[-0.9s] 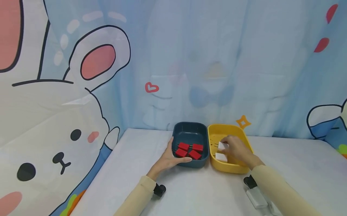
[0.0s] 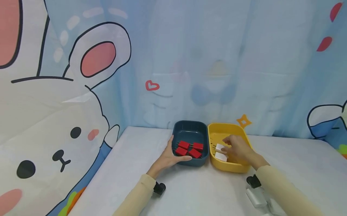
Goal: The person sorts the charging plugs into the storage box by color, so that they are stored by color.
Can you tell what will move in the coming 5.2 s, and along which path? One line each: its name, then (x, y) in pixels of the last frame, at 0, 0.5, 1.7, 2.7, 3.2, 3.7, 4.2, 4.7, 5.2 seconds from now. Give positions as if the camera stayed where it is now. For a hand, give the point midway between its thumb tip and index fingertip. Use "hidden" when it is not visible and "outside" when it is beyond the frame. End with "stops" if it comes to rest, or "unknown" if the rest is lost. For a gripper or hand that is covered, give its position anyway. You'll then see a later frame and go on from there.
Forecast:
white charging plug: outside outside outside (247, 149) (236, 154) (236, 157) stops
right hand: (230, 146) (237, 157) outside (251, 151) (241, 154) (242, 157) (241, 156) (247, 159) (265, 185)

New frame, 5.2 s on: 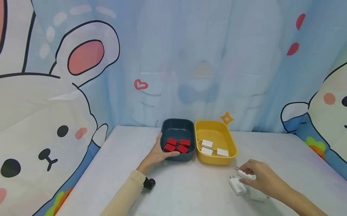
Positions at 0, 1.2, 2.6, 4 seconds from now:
white charging plug: (237, 186) (234, 183) (229, 138) (221, 144)
right hand: (246, 174) (240, 184) (232, 139) (227, 143)

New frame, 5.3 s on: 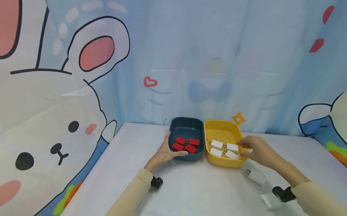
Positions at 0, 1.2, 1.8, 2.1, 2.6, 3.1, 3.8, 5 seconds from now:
white charging plug: (271, 201) (270, 201) (271, 202) (271, 202) (263, 182) (246, 142) (235, 137) (228, 138)
right hand: (246, 151) (268, 201) (271, 201) (271, 201) (264, 179) (250, 142) (239, 137) (233, 138)

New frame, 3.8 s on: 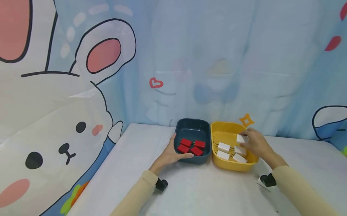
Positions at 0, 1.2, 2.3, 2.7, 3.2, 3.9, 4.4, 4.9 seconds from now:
white charging plug: (242, 139) (235, 141) stops
white charging plug: (265, 184) (265, 184) (265, 184) (265, 184) (265, 184) (265, 181) (273, 175) (265, 146)
right hand: (247, 139) (240, 141) (241, 140) (254, 147) (269, 175) (270, 181) (277, 174) (269, 147)

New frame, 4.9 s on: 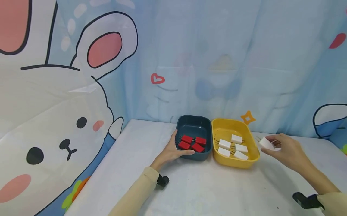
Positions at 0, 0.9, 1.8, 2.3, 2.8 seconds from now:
white charging plug: (267, 144) (229, 131) (224, 135) stops
right hand: (270, 145) (234, 132) (230, 135) (230, 136) unknown

